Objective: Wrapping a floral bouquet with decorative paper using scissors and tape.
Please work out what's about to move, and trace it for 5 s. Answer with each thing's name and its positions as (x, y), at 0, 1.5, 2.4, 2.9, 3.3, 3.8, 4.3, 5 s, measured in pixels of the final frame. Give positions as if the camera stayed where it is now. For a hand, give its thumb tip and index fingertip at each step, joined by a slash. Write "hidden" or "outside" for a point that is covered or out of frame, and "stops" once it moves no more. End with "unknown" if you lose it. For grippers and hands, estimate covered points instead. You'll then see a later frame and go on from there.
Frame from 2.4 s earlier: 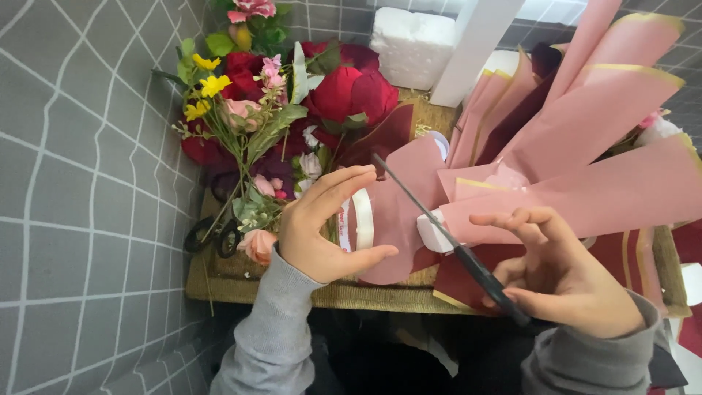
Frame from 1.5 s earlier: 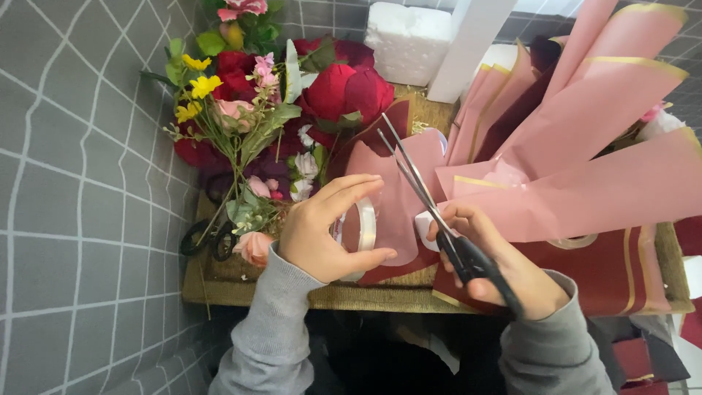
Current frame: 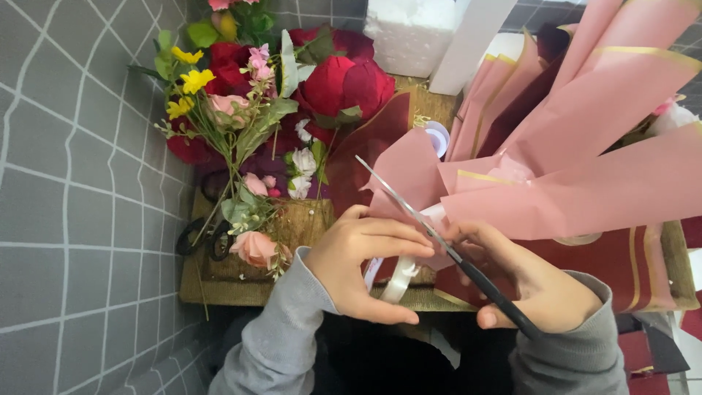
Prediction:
black-handled scissors: (454, 255) (497, 268) (506, 268) (500, 270) (485, 239) (385, 246) (411, 239) (411, 239)
roll of clear tape: (392, 276) (373, 239) (376, 237) (378, 238) (353, 228) (331, 210) (324, 211) (324, 211)
flower bouquet wrapped in pink paper: (570, 143) (570, 143) (570, 143) (570, 143) (570, 143) (570, 143) (570, 143) (586, 157)
left hand: (410, 322)/(429, 257) (403, 269)/(406, 199) (404, 271)/(411, 195) (402, 274)/(411, 190) (382, 252)/(370, 159) (364, 225)/(335, 151) (458, 300)/(468, 240) (528, 275)/(540, 240)
right hand: (478, 322)/(446, 237) (548, 324)/(504, 269) (555, 314)/(511, 269) (552, 317)/(505, 275) (514, 286)/(501, 234) (396, 268)/(394, 251) (503, 276)/(500, 237) (605, 258)/(609, 250)

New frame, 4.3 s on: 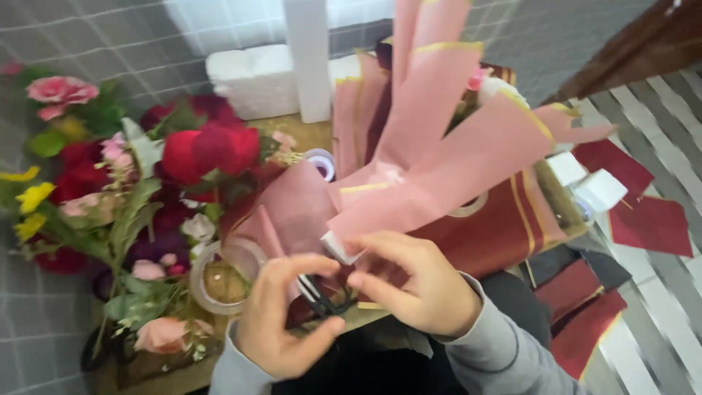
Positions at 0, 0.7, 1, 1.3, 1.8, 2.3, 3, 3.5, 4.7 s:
flower bouquet wrapped in pink paper: (428, 137) (438, 141) (427, 141) (416, 146) (414, 140) (418, 139) (413, 138) stops
left hand: (336, 322)/(323, 264) (405, 269)/(397, 236) (434, 229)/(447, 194) (414, 227)/(424, 214) (410, 219)/(403, 183) (417, 212)/(400, 186) (415, 208)/(396, 183) (402, 210)/(393, 184) (402, 210)/(415, 172)
right hand: (361, 286)/(347, 251) (453, 232)/(451, 224) (525, 201)/(531, 191) (508, 213)/(503, 202) (472, 199)/(469, 193) (479, 183)/(479, 176) (440, 208)/(439, 199) (420, 224)/(423, 213) (424, 235)/(415, 212)

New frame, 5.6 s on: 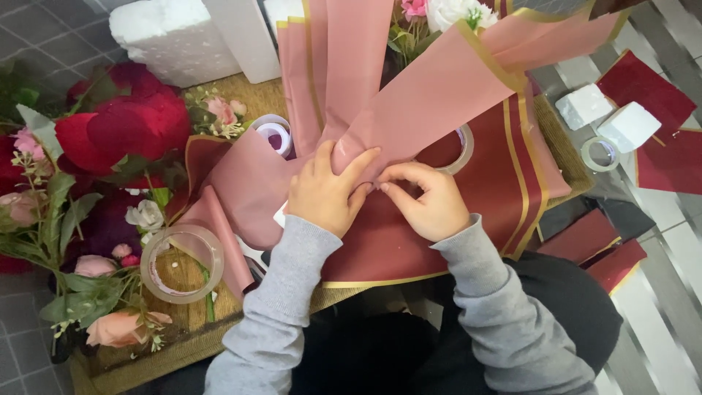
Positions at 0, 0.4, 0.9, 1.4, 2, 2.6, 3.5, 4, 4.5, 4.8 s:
flower bouquet wrapped in pink paper: (384, 93) (382, 93) (385, 92) (385, 91) (385, 87) (406, 76) (363, 55) (338, 87) (337, 94) (332, 121)
left hand: (367, 187)/(374, 150) (369, 188)/(375, 150) (370, 183)/(374, 149) (367, 181)/(373, 148) (370, 180)/(363, 129) (370, 203)/(334, 146) (320, 259)/(224, 189) (335, 243)/(309, 191) (328, 253)/(302, 235) (319, 273)/(293, 278)
right hand: (386, 187)/(380, 181) (379, 183)/(374, 179) (382, 182)/(400, 173) (396, 182)/(414, 187) (386, 206)/(402, 199) (365, 202)/(396, 162) (321, 217)/(304, 216) (309, 195)/(290, 180) (368, 171)/(355, 149) (388, 171)/(373, 140)

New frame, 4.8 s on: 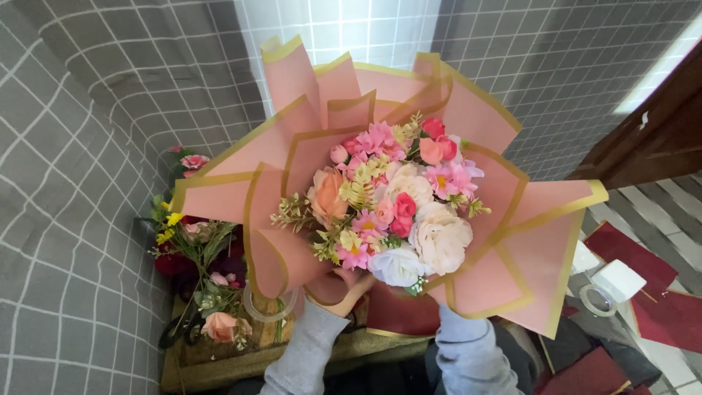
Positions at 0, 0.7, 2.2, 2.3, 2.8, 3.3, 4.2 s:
flower bouquet wrapped in pink paper: (389, 203) (414, 174) (426, 206) (427, 205) (414, 189) stops
small pink paper sheet: (315, 253) (315, 253) (315, 253) (315, 253) (315, 253) (347, 260) (392, 211)
left hand: (378, 275)/(362, 277) (412, 247)/(297, 168) (441, 291)/(450, 268) (429, 296)/(430, 280) (285, 260)/(279, 249) (307, 269)/(287, 242) (345, 251)/(320, 216)
right hand: (421, 240)/(412, 221) (498, 219)/(484, 186) (489, 165)/(529, 150) (494, 168)/(533, 149) (370, 220)/(375, 199) (349, 259)/(349, 228) (413, 185)/(429, 166)

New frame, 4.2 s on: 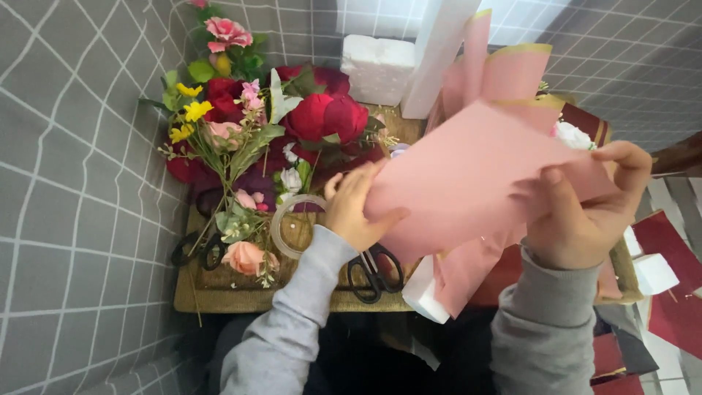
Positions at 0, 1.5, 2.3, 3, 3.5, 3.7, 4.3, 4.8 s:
black-handled scissors: (367, 261) (367, 261) (367, 261) (367, 261) (362, 246) (365, 239) (357, 263) (383, 292)
small pink paper sheet: (477, 181) (411, 178) (393, 196) (367, 161) (301, 149) (292, 152) (290, 151) (299, 143)
left hand: (405, 214)/(385, 161) (315, 184)/(310, 174) (302, 179)/(281, 160) (349, 210)/(342, 191) (308, 192)/(309, 180) (305, 190)/(305, 178) (307, 187)/(309, 179) (319, 185)/(315, 180)
right hand: (554, 172)/(603, 159) (518, 162)/(554, 154) (482, 188)/(516, 152) (452, 185)/(481, 153) (362, 303)/(348, 280) (365, 287)/(353, 259) (350, 288)/(351, 255) (383, 349)/(393, 277)

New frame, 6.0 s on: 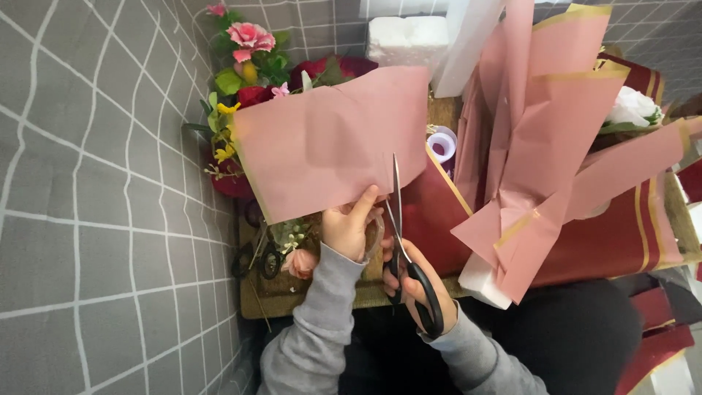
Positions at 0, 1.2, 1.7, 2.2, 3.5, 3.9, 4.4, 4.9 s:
small pink paper sheet: (331, 140) (349, 148) (350, 150) (356, 149) (347, 151) (346, 152) (344, 150) (353, 145)
left hand: (372, 192)/(370, 185) (385, 200)/(370, 188) (383, 202)/(369, 188) (384, 203)/(377, 195) (385, 198)/(379, 200) (381, 194)/(377, 198) (381, 193)/(376, 193) (375, 195)/(367, 193)
right hand: (406, 283)/(384, 239) (396, 272)/(391, 235) (391, 270)/(392, 241) (406, 273)/(392, 237) (398, 284)/(386, 240) (395, 286)/(388, 241) (395, 283)/(389, 242) (414, 294)/(390, 245)

